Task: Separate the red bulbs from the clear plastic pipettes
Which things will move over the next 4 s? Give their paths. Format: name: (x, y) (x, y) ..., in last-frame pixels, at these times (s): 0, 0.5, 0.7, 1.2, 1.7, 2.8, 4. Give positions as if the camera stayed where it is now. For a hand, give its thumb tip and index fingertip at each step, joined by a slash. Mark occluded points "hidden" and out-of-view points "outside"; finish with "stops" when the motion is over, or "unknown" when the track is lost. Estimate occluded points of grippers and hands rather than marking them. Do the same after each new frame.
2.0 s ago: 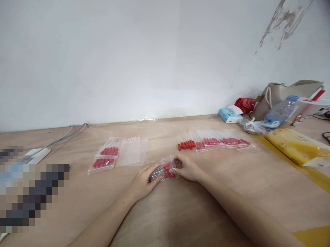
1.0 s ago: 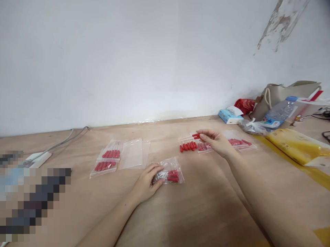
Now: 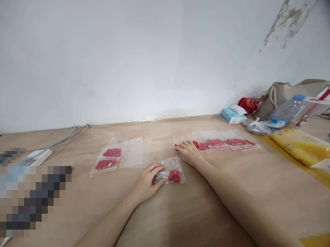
pipettes with red bulbs: (174, 174) (174, 174) (174, 174) (174, 174) (178, 168) (180, 144) (181, 145)
right hand: (178, 151)/(176, 150) (178, 150)/(177, 150) (183, 154)/(181, 154) (181, 176)/(172, 171) (183, 168)/(178, 169) (181, 144)/(177, 144) (180, 181)/(181, 180)

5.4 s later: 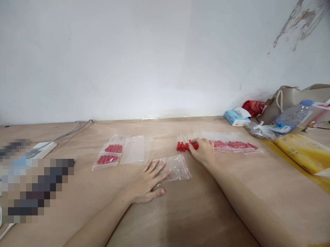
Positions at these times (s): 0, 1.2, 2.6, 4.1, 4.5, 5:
clear zip bag: (172, 169) (157, 161) (132, 150) stops
clear zip bag: (114, 145) (114, 145) (143, 143) (164, 162) stops
left hand: (164, 192)/(171, 171) (146, 159)/(146, 153) (141, 150)/(138, 153) (167, 175)/(167, 177) (170, 174)/(172, 177) (168, 174)/(170, 176)
right hand: (191, 144)/(192, 143) (185, 164)/(184, 161) (185, 165)/(183, 163) (179, 171)/(174, 174) (177, 174)/(173, 177) (176, 174)/(170, 176)

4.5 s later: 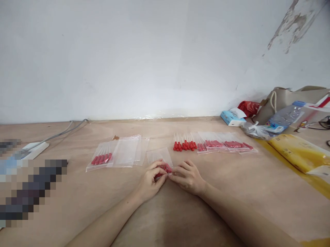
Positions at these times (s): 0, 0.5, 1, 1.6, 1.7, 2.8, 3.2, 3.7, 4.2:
clear zip bag: (160, 162) (160, 162) (165, 171) (168, 174) (168, 173) stops
left hand: (166, 175)/(168, 177) (164, 174)/(166, 177) (160, 172)/(163, 160) (162, 180)/(168, 168) (161, 180)/(167, 168) (160, 177)/(163, 165) (159, 176)/(162, 166) stops
right hand: (173, 175)/(169, 178) (172, 174)/(166, 176) (180, 180)/(179, 183) (181, 168)/(176, 167) (180, 170)/(174, 166) (179, 167)/(172, 157) (176, 172)/(179, 164) (177, 174)/(177, 166) (179, 173)/(179, 165)

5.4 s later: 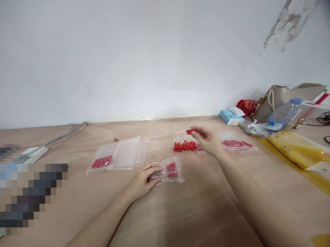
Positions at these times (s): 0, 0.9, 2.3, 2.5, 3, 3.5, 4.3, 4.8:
pipettes with red bulbs: (190, 131) (171, 148) stops
pipettes with red bulbs: (171, 167) (171, 167) (175, 171) (175, 171) (183, 163) (203, 137) (184, 143) (179, 146)
right hand: (192, 134)/(189, 130) (176, 149)/(172, 147) (178, 179)/(178, 175) (177, 177)/(177, 174) (183, 165)/(182, 165) (205, 139)/(202, 136) (182, 145)/(178, 141) (174, 149)/(170, 148)

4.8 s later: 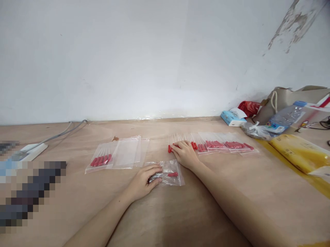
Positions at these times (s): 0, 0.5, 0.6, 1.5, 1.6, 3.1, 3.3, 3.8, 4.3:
clear zip bag: (168, 173) (168, 173) (168, 172) (169, 173) (169, 174) (146, 157) (125, 152) (123, 155) (123, 155)
clear zip bag: (102, 157) (102, 157) (102, 157) (102, 157) (102, 157) (102, 157) (102, 157) (101, 157) (117, 144)
pipette with red bulb: (173, 174) (173, 174) (173, 174) (203, 138) (193, 140) (193, 145) hidden hidden hidden
left hand: (161, 179)/(165, 170) (161, 179)/(165, 169) (161, 179)/(165, 169) (162, 180)/(165, 170) (162, 181)/(165, 171) (134, 155)/(133, 155) (114, 153)/(113, 151) (103, 155)/(93, 157) (121, 149)/(113, 140)
right hand: (174, 149)/(170, 148) (182, 170)/(182, 170) (178, 175)/(178, 172) (200, 139)/(203, 137) (192, 141)/(194, 140) (179, 174)/(173, 167) (179, 174)/(174, 169) stops

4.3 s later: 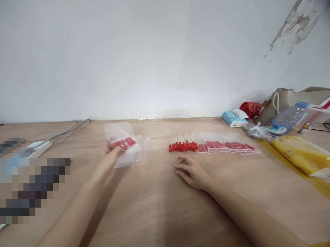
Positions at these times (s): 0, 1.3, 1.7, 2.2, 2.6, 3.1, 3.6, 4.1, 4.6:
clear zip bag: (121, 141) (173, 179) (167, 174) (159, 180) (161, 182) (164, 183) (163, 183) (164, 185) (168, 181)
left hand: (123, 147)/(116, 139) (171, 193)/(173, 175) (172, 188)/(173, 169) (165, 168)/(171, 160) (167, 168)/(177, 169) (169, 171)/(172, 175) (167, 169)/(171, 175) (162, 165)/(170, 169) (164, 183)/(164, 162)
right hand: (180, 173)/(176, 169) (184, 180)/(194, 183) (177, 171)/(180, 168) (168, 172)/(172, 161) (166, 175)/(172, 163) (167, 177)/(172, 163) (170, 173)/(170, 173) (173, 170)/(173, 168) (174, 173)/(167, 170)

